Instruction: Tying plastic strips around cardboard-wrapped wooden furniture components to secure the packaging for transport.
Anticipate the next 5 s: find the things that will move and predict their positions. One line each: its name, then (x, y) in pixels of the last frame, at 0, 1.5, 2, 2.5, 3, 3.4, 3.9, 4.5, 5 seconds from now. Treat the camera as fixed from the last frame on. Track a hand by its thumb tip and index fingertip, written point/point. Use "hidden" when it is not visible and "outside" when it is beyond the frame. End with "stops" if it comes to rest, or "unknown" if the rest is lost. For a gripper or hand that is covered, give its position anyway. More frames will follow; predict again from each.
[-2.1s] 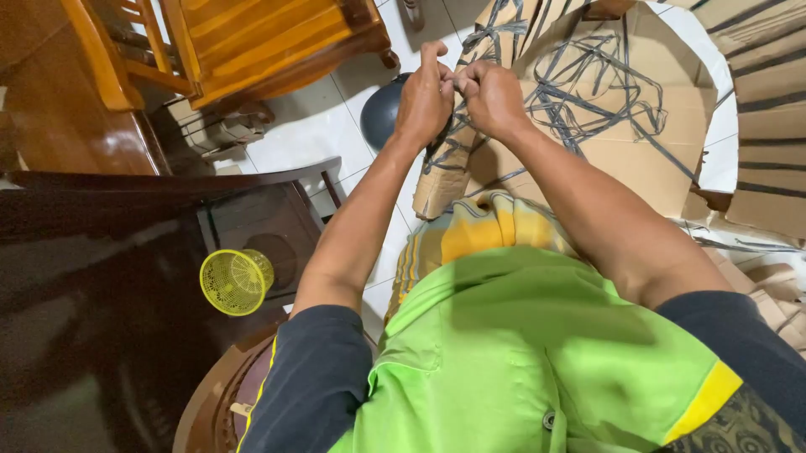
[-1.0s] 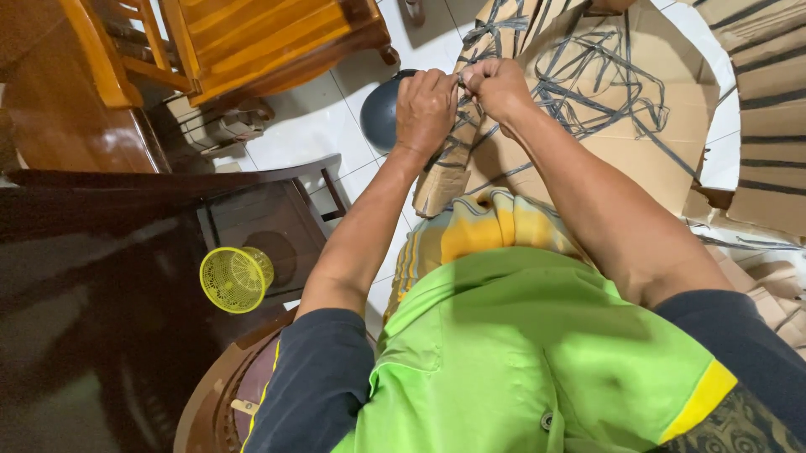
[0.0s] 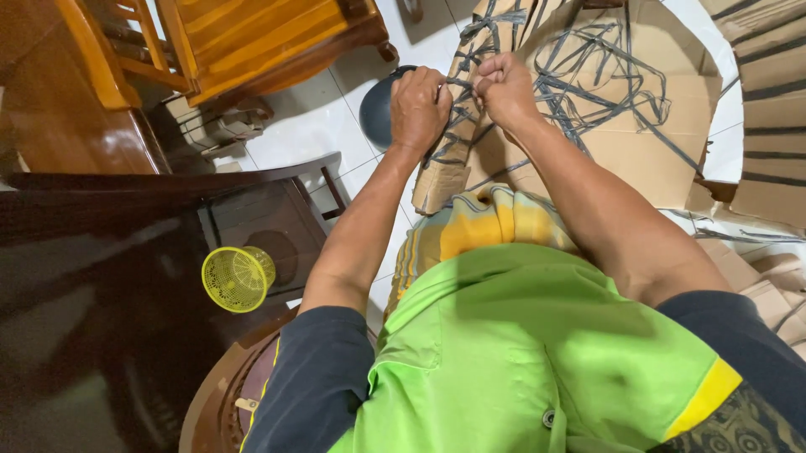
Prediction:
dark grey plastic strip: (587, 78) (587, 78) (587, 78) (587, 78) (587, 78) (565, 105) (649, 56) (793, 27) (707, 55)
left hand: (442, 88)/(441, 90) (456, 78)/(434, 70) (474, 77)/(440, 57) (469, 75)/(441, 62) (472, 71)/(448, 63) (472, 72)/(448, 62) (474, 73)/(445, 57) (464, 70)/(444, 41) outside
right hand: (482, 88)/(481, 72) (509, 107)/(510, 97) (616, 214)/(610, 210) (572, 181)/(570, 174) (547, 120)/(547, 86) (533, 136)/(527, 111) (662, 77)/(648, 49) outside (745, 108)/(712, 81)

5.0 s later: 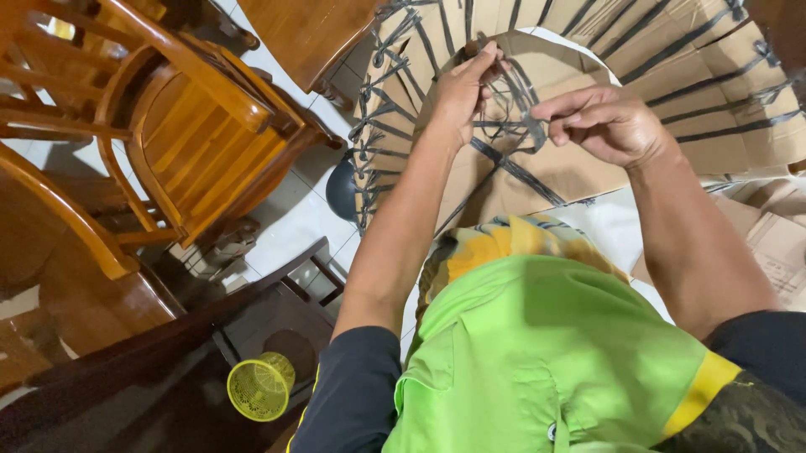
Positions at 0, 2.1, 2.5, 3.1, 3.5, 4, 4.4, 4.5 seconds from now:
dark grey plastic strip: (519, 101) (456, 108) (480, 106) (504, 122) (525, 121) (535, 142) (547, 141) (554, 142)
left hand: (496, 48)/(504, 56) (430, 131)/(436, 140) (439, 114)/(446, 127) (496, 137)/(503, 108) (513, 138)/(515, 129) (524, 150)/(525, 156) (529, 156)/(530, 153) (527, 158)/(529, 154)

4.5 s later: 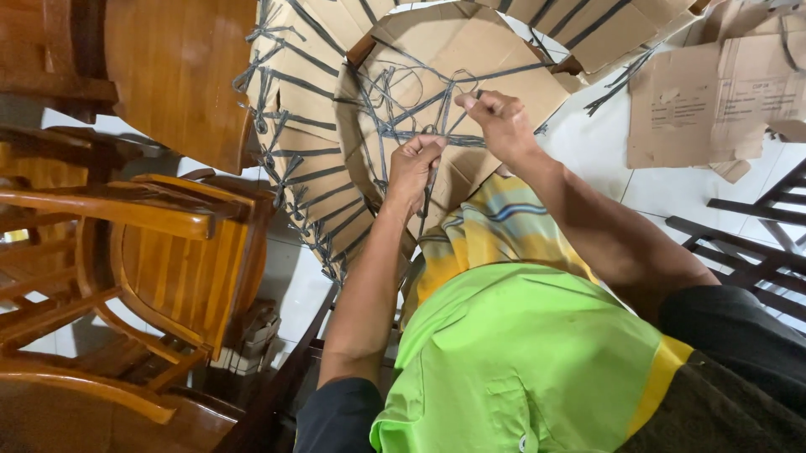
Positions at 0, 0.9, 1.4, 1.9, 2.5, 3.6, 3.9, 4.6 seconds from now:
dark grey plastic strip: (453, 123) (463, 63) (481, 33) (460, 73) hidden outside outside outside
left hand: (444, 144)/(445, 140) (464, 74)/(466, 76) (481, 49)/(475, 44) (485, 97)/(473, 93) (485, 80)/(478, 88) (491, 58)/(489, 64) (497, 27)/(495, 31) (493, 38)/(491, 39)
right hand: (460, 101)/(461, 116) outside/(554, 8) outside outside outside outside outside outside

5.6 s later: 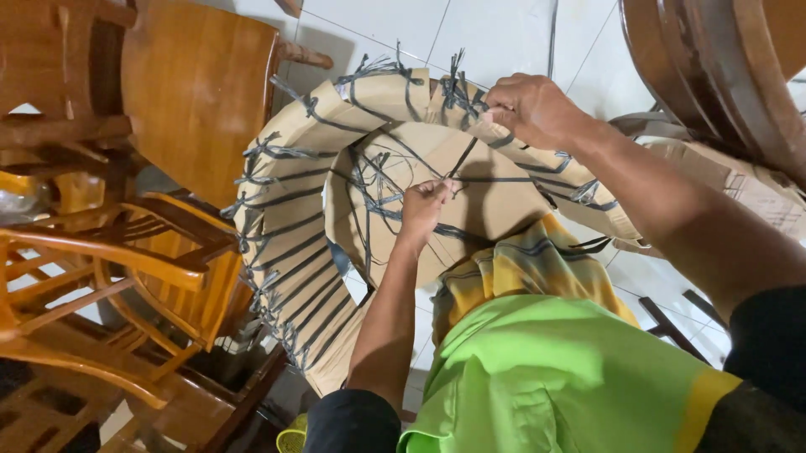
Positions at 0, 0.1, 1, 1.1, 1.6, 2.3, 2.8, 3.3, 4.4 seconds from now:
dark grey plastic strip: (466, 154) (462, 159) (497, 107) (498, 104) (495, 100) (503, 92) (499, 93) (489, 103) (489, 112)
left hand: (450, 181)/(447, 201) (445, 187)/(441, 210) (492, 109)/(499, 120) (496, 94)/(504, 104) (474, 110)/(488, 107) (494, 108)/(495, 98) (495, 112)/(500, 102) (488, 111)/(493, 109) (482, 127)/(480, 131)
right hand: (488, 114)/(494, 113) (489, 112)/(495, 113) (499, 117)/(494, 126) (494, 113)/(489, 118) (490, 96)/(501, 114) (514, 98)/(516, 96) (496, 87)/(509, 86) (504, 99)/(491, 94) (502, 88)/(502, 95)

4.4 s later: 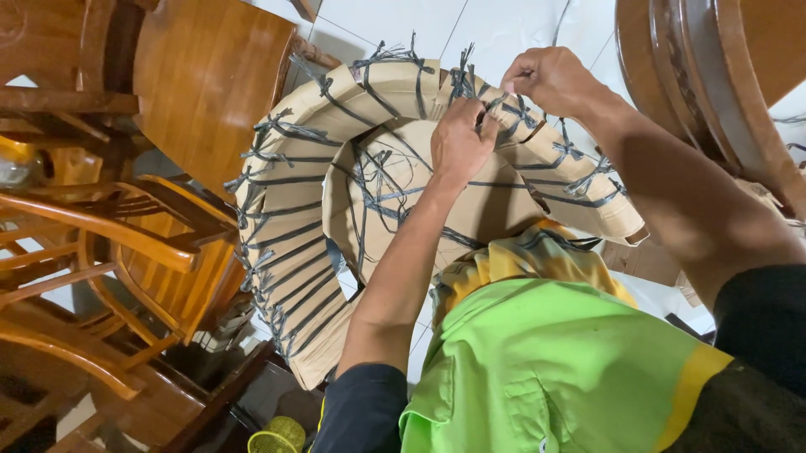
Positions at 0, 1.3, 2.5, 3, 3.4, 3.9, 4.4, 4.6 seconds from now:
dark grey plastic strip: (494, 104) (507, 89) (505, 90) (502, 87) (498, 90) (501, 96) stops
left hand: (486, 117)/(484, 121) (507, 92)/(512, 97) (499, 73)/(501, 88) (509, 93)/(482, 60) (498, 95)/(483, 56) (494, 101)/(487, 56) (490, 98)/(497, 94) (504, 104)/(497, 90)

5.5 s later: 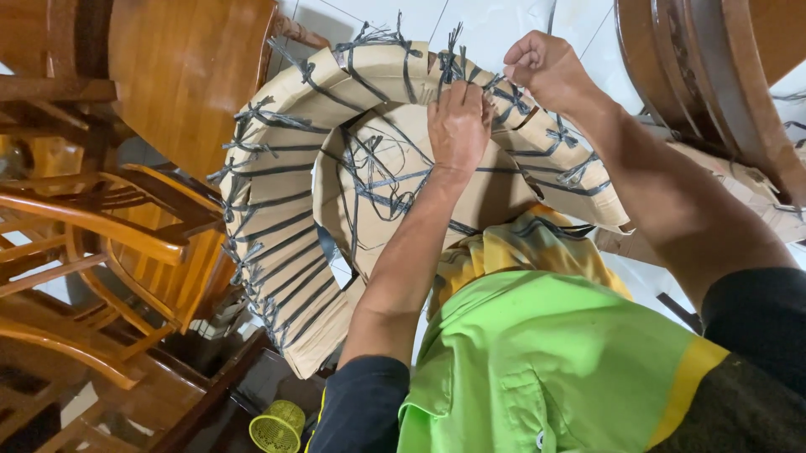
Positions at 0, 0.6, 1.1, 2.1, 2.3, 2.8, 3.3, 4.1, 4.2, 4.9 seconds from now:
dark grey plastic strip: (496, 83) (473, 89) hidden hidden hidden hidden hidden hidden hidden hidden
thin dark grey plastic strip: (384, 166) (384, 166) (384, 166) (396, 183) (391, 194) (335, 274) (361, 299) (383, 304) (376, 311) (379, 310)
left hand: (486, 101)/(478, 97) (426, 203)/(425, 197) (271, 275)/(231, 288) (273, 276)/(245, 282) (274, 283)/(249, 282) (320, 292)/(291, 280) (369, 288)/(369, 283) (369, 292)/(375, 289) (360, 289)/(367, 286) (362, 294)/(368, 296)
right hand: (507, 69)/(508, 66) (542, 65)/(535, 63) (548, 108)/(541, 127) (454, 181)/(462, 184) (446, 197)/(453, 199) (392, 290)/(402, 284) (398, 273)/(397, 272) (432, 263)/(437, 282) (419, 286)/(429, 303) (412, 286)/(416, 279)

